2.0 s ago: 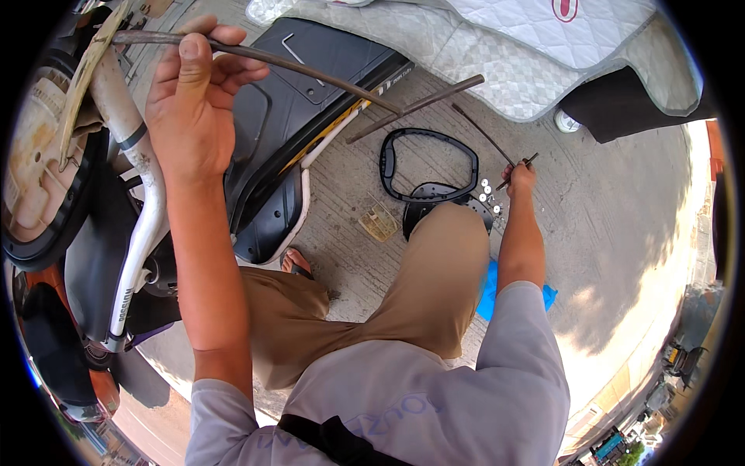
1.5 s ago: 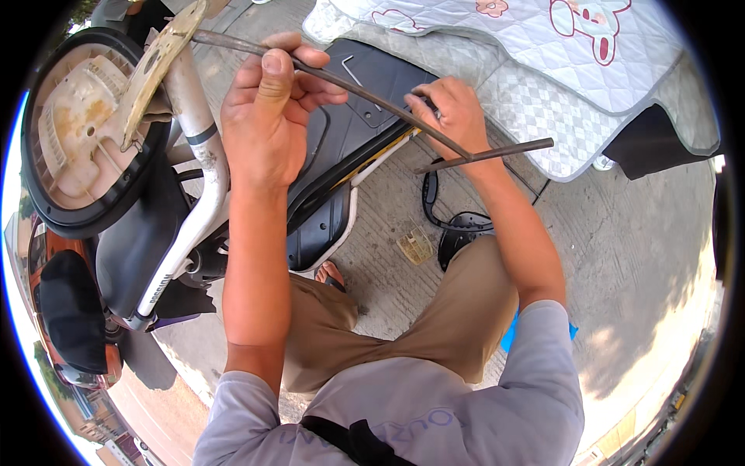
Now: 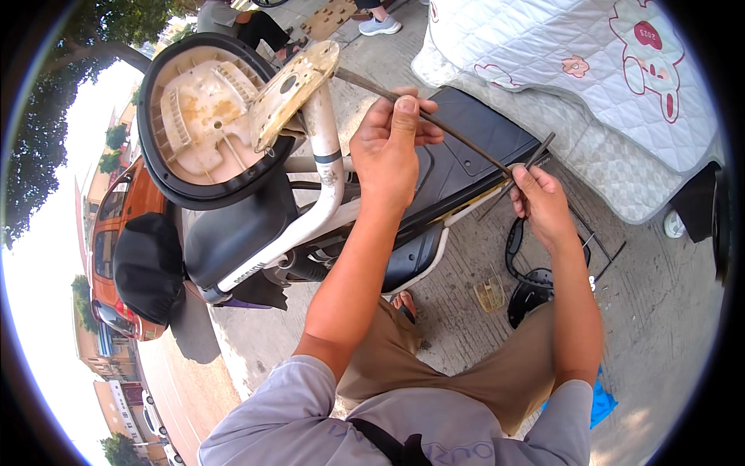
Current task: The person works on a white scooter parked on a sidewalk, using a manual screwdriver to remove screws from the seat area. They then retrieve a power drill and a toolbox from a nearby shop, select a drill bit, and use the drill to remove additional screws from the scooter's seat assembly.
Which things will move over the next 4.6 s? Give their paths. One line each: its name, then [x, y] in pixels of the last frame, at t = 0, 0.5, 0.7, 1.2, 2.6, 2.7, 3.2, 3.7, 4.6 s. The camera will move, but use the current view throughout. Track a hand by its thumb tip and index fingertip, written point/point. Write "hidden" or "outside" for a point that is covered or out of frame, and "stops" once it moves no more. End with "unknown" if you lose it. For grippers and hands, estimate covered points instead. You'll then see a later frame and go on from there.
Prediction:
large T-handle socket wrench: [433, 120] [426, 115] [421, 113] [436, 116] [437, 123] [436, 123] [408, 121] [427, 112] [426, 110]
right hand: [519, 165]/[512, 181] [499, 148]/[494, 162] [493, 146]/[489, 160] [493, 145]/[490, 160] [518, 179]/[507, 171] [514, 179]/[504, 173] [488, 168]/[470, 142] [470, 153]/[469, 148] [468, 151]/[465, 141]

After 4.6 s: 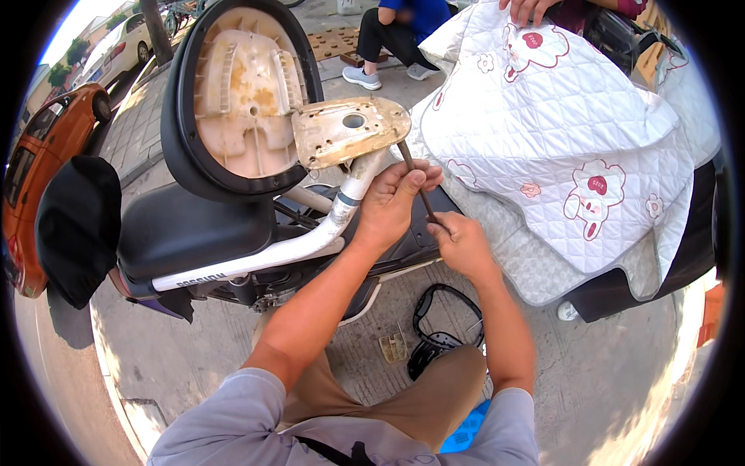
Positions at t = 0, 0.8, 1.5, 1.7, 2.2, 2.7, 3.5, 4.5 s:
left hand: [419, 173]/[427, 163] [420, 174]/[428, 167] [421, 165]/[422, 168] [419, 170]/[425, 169] [401, 169]/[417, 162] [414, 167]/[417, 161] [420, 173]/[423, 167] [413, 168]/[427, 163]
right hand: [433, 228]/[431, 219] [438, 230]/[435, 221] [450, 228]/[446, 221] [448, 242]/[446, 239] [430, 229]/[423, 225] [440, 217]/[444, 211] [445, 227]/[444, 210] [442, 210]/[440, 202]

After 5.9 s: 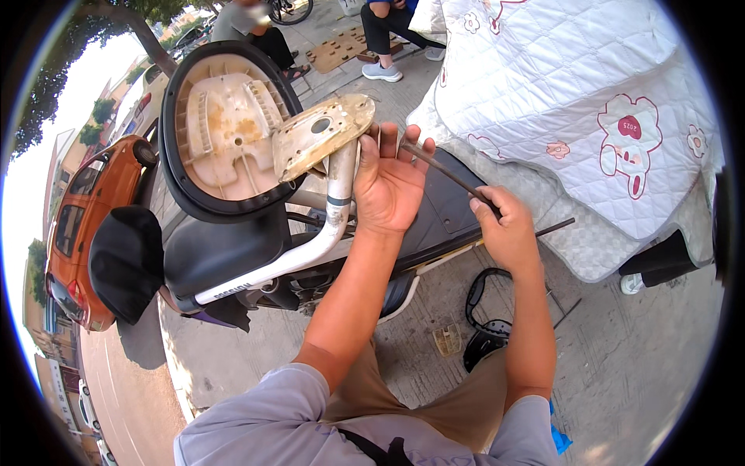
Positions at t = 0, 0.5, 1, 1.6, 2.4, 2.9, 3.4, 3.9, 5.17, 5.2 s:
large T-handle socket wrench: [448, 172] [527, 292] [471, 347] hidden hidden hidden hidden hidden hidden hidden
left hand: [360, 140]/[374, 128] [362, 125]/[377, 118] unknown
right hand: [478, 206]/[478, 195] [521, 298]/[527, 310] [470, 352]/[475, 355] [452, 431]/[456, 431] [267, 424]/[284, 425] [204, 295]/[217, 299] [194, 108]/[200, 108] [195, 123]/[196, 126] outside outside

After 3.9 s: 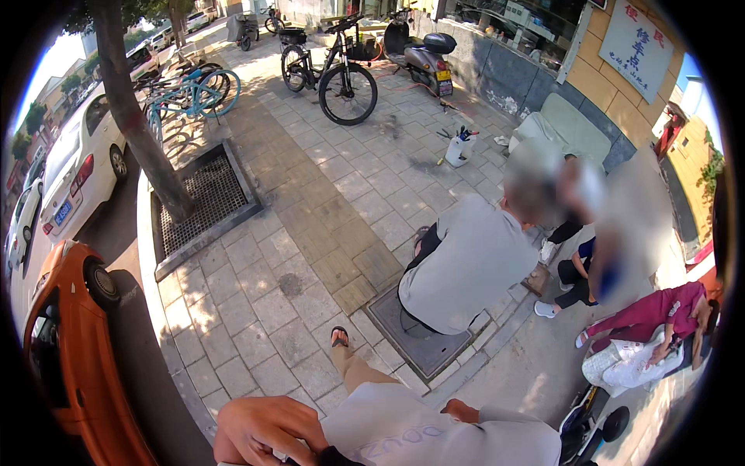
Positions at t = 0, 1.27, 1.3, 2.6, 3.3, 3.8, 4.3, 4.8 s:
left hand: outside [297, 32]/[299, 34] [300, 32]/[302, 33] [267, 16]/[271, 15] [274, 31]/[275, 34] [269, 49]/[268, 50] [307, 29]/[307, 31] [327, 25]/[325, 26]
right hand: [445, 412]/[449, 416] [401, 27]/[417, 11] [392, 26]/[408, 10] [272, 34]/[271, 33] [283, 29]/[284, 29] [306, 49]/[307, 52] [325, 44]/[325, 46] [359, 23]/[361, 25]

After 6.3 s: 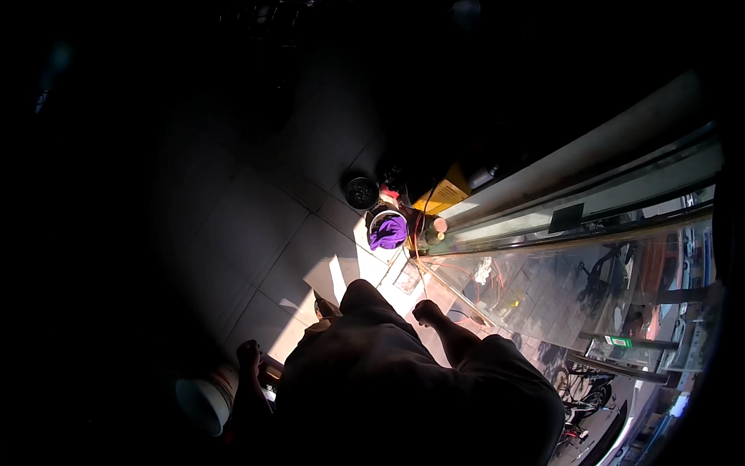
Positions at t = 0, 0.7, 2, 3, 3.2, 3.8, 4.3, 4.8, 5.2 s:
green and black cordless drill: hidden hidden hidden hidden hidden [495, 35] [500, 5] [512, 1] [514, 0]
black toolbox with red handle: hidden hidden [509, 38] [510, 23] [511, 21] [508, 28] [512, 14] stops
left hand: [256, 343]/[258, 346] [254, 172]/[250, 173] [498, 35]/[490, 37] [532, 12]/[527, 12] [531, 10]/[527, 13] [517, 17]/[523, 23] outside/[525, 17] outside/[531, 16] outside/[535, 15]
right hand: [412, 312]/[416, 319] [377, 151]/[378, 150] [482, 35]/[500, 38] [489, 46]/[493, 63] [491, 43]/[496, 59] [492, 27]/[486, 36] outside/[483, 6] [494, 39]/[501, 44] [506, 62]/[507, 67]

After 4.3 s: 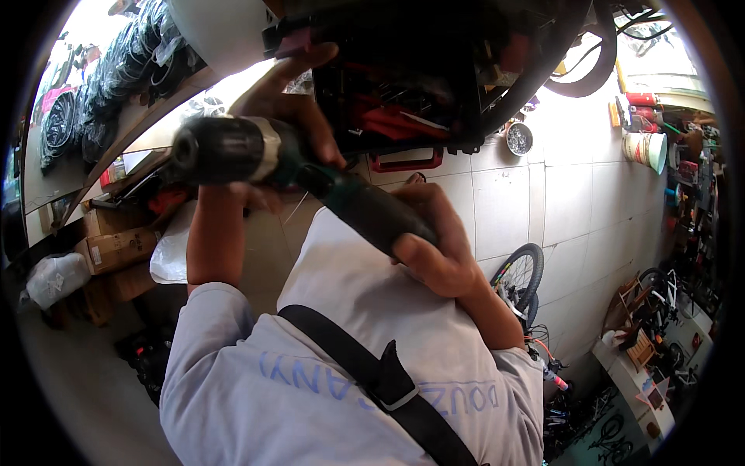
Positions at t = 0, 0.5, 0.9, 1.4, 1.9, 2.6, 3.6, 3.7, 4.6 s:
green and black cordless drill: [305, 175] [275, 146] [263, 143] [264, 141] [264, 144] [287, 176] [571, 168] [587, 160] [604, 98]
black toolbox with red handle: [402, 87] [409, 90] [392, 82] [389, 85] [397, 95] [392, 96] [592, 250] [593, 251] [652, 192]
red pouch: [393, 122] [376, 113] [383, 89] [394, 54] [378, 88] hidden hidden hidden hidden
left hand: [271, 223]/[327, 45] [230, 158]/[282, 33] [212, 167]/[267, 19] [224, 159]/[272, 27] [222, 162]/[273, 45] [277, 151]/[299, 134] [593, 140]/[574, 132] [610, 131]/[589, 126] [608, 85]/[602, 89]
right hand: [402, 249]/[397, 200] [382, 115]/[388, 90] [430, 58]/[415, 55] [405, 63]/[403, 48] [464, 85]/[468, 70] [457, 135]/[453, 114] [600, 306]/[592, 284] [601, 302]/[592, 282] [663, 217]/[655, 208]

